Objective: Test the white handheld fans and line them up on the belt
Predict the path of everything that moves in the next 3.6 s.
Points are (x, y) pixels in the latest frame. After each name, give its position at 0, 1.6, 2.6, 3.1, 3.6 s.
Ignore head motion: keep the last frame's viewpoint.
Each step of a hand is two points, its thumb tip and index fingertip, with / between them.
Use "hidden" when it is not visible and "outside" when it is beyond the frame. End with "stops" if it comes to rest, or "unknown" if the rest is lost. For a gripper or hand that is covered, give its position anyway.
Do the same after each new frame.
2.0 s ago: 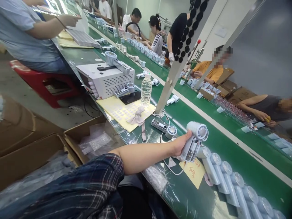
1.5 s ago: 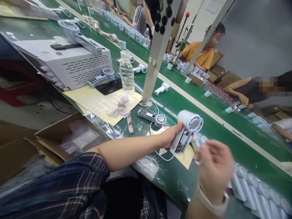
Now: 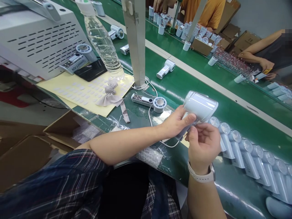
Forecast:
white handheld fan: (190, 97) (194, 93) (196, 94) (195, 93) hidden
left hand: (197, 114)/(198, 116) (197, 119)/(195, 112) (199, 128)/(197, 110) (198, 124)/(195, 110) unknown
right hand: (191, 127)/(196, 127) (192, 126)/(194, 126) (190, 126)/(194, 128) (192, 127)/(196, 129) (201, 126)/(200, 129)

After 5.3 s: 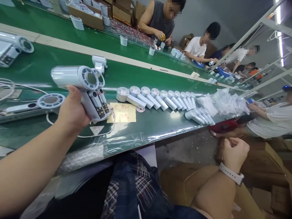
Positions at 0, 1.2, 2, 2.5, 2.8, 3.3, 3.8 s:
white handheld fan: (82, 90) (37, 76) (23, 75) (25, 78) (31, 77) (87, 90) (90, 91)
white handheld fan: (99, 94) (56, 69) (44, 66) (46, 67) (50, 69) (88, 75) (94, 76)
white charging cable: (91, 136) (82, 128) (83, 129) (93, 129) (95, 124) (53, 117) (49, 117)
left hand: (62, 82)/(79, 77) outside/(65, 85) outside/(60, 85) outside/(61, 87) outside/(62, 85) (81, 92)/(103, 96) (82, 95)/(107, 102)
right hand: (225, 139)/(229, 143) (79, 109)/(91, 118) (89, 102)/(99, 114) (93, 104)/(95, 114) (104, 99)/(105, 98) (102, 103)/(104, 103) (103, 102)/(109, 106)

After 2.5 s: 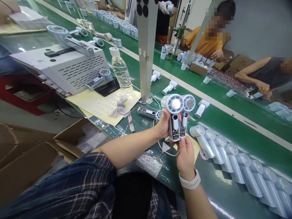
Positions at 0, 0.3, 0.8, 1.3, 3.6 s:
white handheld fan: (174, 114) (174, 113) (188, 129) (190, 131) (190, 134)
white handheld fan: (186, 113) (184, 112) (197, 120) (200, 122) (203, 143)
white handheld fan: (202, 108) (202, 108) (202, 108) (202, 108) (220, 115)
white charging cable: (167, 153) (171, 150) (157, 130) (157, 129) (152, 123)
left hand: (163, 109)/(179, 121) (164, 105)/(178, 119) (192, 136)/(190, 134) (191, 138)/(190, 140) (185, 131)/(192, 142)
right hand: (181, 137)/(176, 142) (189, 136)/(188, 134) (188, 141)/(188, 140) (190, 142)/(190, 146) (213, 110)/(217, 107)

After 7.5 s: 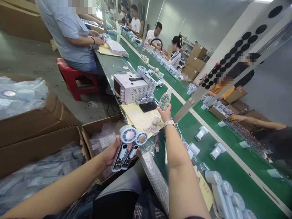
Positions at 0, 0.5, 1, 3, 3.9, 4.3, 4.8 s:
white handheld fan: (124, 145) (137, 143) (201, 159) (205, 173) (208, 158) (210, 164) (212, 166)
white handheld fan: (136, 147) (147, 145) (210, 167) (216, 178) (232, 190) (229, 186) (228, 187)
white charging cable: (179, 157) (179, 157) (179, 157) (185, 160) (185, 157) stops
left hand: (117, 137)/(128, 151) (133, 135)/(141, 149) (203, 146)/(204, 164) (210, 171)/(202, 181) (212, 167)/(208, 163) (214, 183)/(208, 171) (214, 182)/(209, 174)
right hand: (158, 107)/(168, 102) (189, 148)/(188, 146) (213, 185)/(210, 185) (207, 185)/(206, 180) (222, 192)/(219, 182) (219, 192)/(217, 184) (217, 190)/(214, 184)

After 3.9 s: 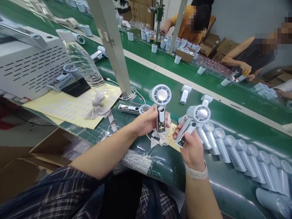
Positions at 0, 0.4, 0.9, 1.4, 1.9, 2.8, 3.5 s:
white handheld fan: (161, 106) (167, 111) (169, 113) (167, 112) (168, 114) (170, 118) (166, 119)
white handheld fan: (194, 123) (190, 122) (190, 123) (187, 124) (187, 124) (189, 129) (185, 131)
left hand: (163, 114)/(166, 112) (170, 129)/(169, 119) (169, 128)/(170, 121) (169, 123)/(167, 119) (171, 125)/(168, 119) (162, 119)/(165, 115) (165, 121)/(169, 121)
right hand: (185, 131)/(184, 123) (181, 132)/(180, 126) (179, 132)/(178, 128) (180, 130)/(179, 125) (180, 128)/(178, 123) (193, 130)/(183, 125) (192, 128)/(179, 129)

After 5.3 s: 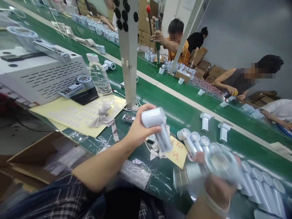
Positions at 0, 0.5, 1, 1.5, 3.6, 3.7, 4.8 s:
white handheld fan: (157, 126) (158, 140) (155, 137) (156, 136) (187, 144) stops
white handheld fan: hidden (181, 151) (172, 152) (172, 149) (198, 148) stops
white handheld fan: (205, 120) (205, 120) (205, 120) (205, 120) hidden (205, 120) (165, 124)
white charging cable: (148, 146) (148, 146) (148, 146) (148, 146) (148, 146) (148, 146) (147, 164)
left hand: (152, 136)/(151, 113) (161, 126)/(168, 132) (155, 119)/(171, 127) (156, 119)/(171, 127) (174, 153)/(179, 143) (175, 148)/(178, 140) (146, 120)/(160, 128)

